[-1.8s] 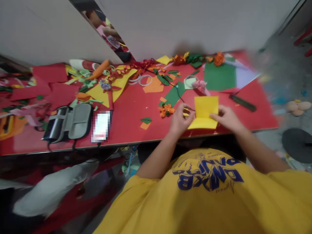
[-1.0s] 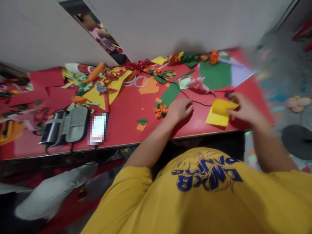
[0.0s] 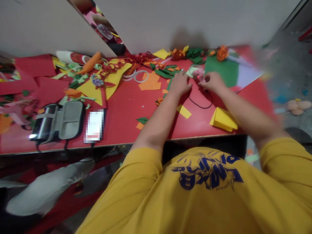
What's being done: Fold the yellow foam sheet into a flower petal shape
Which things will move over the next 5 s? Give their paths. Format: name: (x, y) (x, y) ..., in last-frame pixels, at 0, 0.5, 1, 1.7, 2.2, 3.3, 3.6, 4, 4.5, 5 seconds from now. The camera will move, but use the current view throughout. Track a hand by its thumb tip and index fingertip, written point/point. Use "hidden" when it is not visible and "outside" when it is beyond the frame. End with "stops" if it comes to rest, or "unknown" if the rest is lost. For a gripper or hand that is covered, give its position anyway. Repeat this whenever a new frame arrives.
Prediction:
yellow foam sheet: (223, 120) (223, 120) (219, 121) (195, 122) (183, 110) (188, 118) (185, 110) (180, 100) (176, 95) (187, 111)
pink glue gun: (199, 76) (200, 77) (200, 77) (200, 77) (205, 71) stops
green utility knife: (245, 103) (245, 103) (245, 103) (245, 103) hidden (239, 99) (223, 104) (225, 105) (224, 106) (199, 108)
dark green foam offcut: (170, 84) (164, 85) (143, 87) stops
large green foam sheet: (222, 71) (222, 71) (222, 71) (222, 71) (226, 69) (228, 67) stops
left hand: (190, 83)/(189, 79) (174, 104)/(169, 91) (173, 109)/(173, 98) (199, 127)/(202, 114) (186, 115)/(190, 104) (186, 122)/(187, 109) unknown
right hand: (200, 84)/(203, 85) (220, 88)/(223, 81) (216, 133)/(215, 112) (201, 100)/(205, 89) (218, 85)/(218, 83) (235, 109)/(238, 100) (223, 114)/(222, 105) (226, 111)/(227, 108) (226, 110)/(226, 110) (202, 111)/(196, 107)

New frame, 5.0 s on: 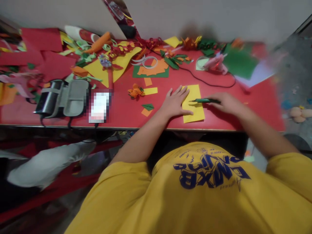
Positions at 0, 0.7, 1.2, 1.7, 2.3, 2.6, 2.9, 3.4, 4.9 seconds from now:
yellow foam sheet: (193, 103) (193, 103) (193, 103) (193, 93) (192, 95) (194, 95) (205, 76) (204, 79) (203, 79)
green utility knife: (207, 101) (197, 100) (218, 95) (238, 90) (243, 101) stops
left hand: (194, 113)/(190, 90) (194, 114)/(191, 88) (194, 115)/(190, 88) (193, 117)/(192, 91) (194, 116)/(193, 103) (195, 95)/(195, 87) (195, 65)/(199, 74) (201, 77)/(200, 77) (204, 74)/(199, 71)
right hand: (209, 104)/(203, 101) (201, 102)/(195, 99) unknown

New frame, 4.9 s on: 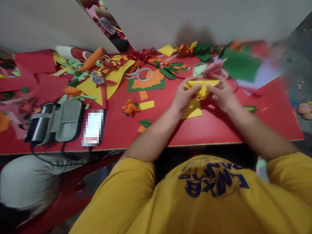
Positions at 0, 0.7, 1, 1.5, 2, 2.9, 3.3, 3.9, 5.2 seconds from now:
left hand: (203, 83)/(197, 79) (205, 86)/(200, 86) (204, 85)/(200, 86) (204, 83)/(200, 87) (202, 81)/(199, 85) (198, 77)/(195, 85) (198, 77)/(196, 84) (195, 76)/(194, 83) (200, 81)/(198, 86)
right hand: (205, 84)/(210, 75) (201, 90)/(205, 82) (201, 91)/(204, 83) (201, 93)/(204, 83) (201, 93)/(205, 83) (207, 82)/(209, 83) (207, 82)/(210, 82) (213, 78)/(211, 79) (210, 81)/(212, 78)

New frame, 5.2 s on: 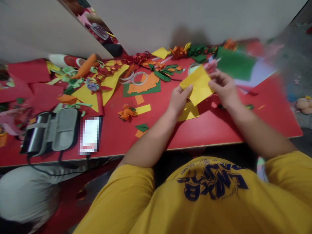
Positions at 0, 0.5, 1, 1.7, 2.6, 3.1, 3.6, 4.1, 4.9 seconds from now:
yellow foam sheet: (198, 85) (197, 82) (196, 83) (201, 88) (199, 88) (198, 86) (202, 91) (202, 91) (203, 88)
left hand: (195, 83)/(194, 88) (189, 78)/(193, 84) unknown
right hand: (205, 82)/(207, 78) (204, 85)/(207, 82) (201, 88)/(206, 86) (201, 88)/(202, 83) (200, 89)/(204, 83) (202, 87)/(203, 88) (201, 84)/(204, 87) (203, 83)/(206, 87) (203, 80)/(208, 87)

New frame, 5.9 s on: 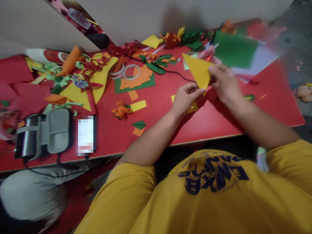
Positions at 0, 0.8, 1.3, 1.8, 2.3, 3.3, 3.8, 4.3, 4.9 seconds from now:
yellow foam sheet: (200, 70) (198, 72) (208, 88) (207, 90) (204, 92) (200, 73) (196, 74) (198, 78) (195, 77)
left hand: (210, 87)/(202, 91) (202, 80)/(199, 82) (208, 92)/(203, 98) (205, 92)/(202, 96) (202, 85)/(202, 88) (204, 89)/(194, 68) (196, 78)/(195, 79) (198, 78)/(195, 85) (201, 84)/(195, 72)
right hand: (202, 60)/(210, 73) (202, 73)/(210, 77) (198, 85)/(204, 87) (204, 71)/(208, 76) (201, 72)/(201, 78) (200, 78)/(206, 75) (196, 82)/(202, 75) (199, 80)/(206, 76) (198, 83)/(202, 80)

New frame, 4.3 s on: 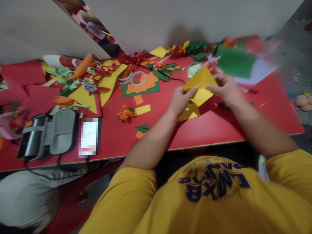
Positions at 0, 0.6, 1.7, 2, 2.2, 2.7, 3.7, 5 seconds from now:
yellow foam sheet: (201, 86) (198, 85) (202, 90) (202, 92) (202, 92) (201, 90) (194, 96) (206, 74)
left hand: (201, 86)/(198, 92) (204, 92)/(198, 81) (203, 89)/(200, 91) (205, 89)/(200, 93) (204, 88)/(200, 92) (192, 78)/(191, 87) (166, 69)/(172, 75) (210, 96)/(203, 91)

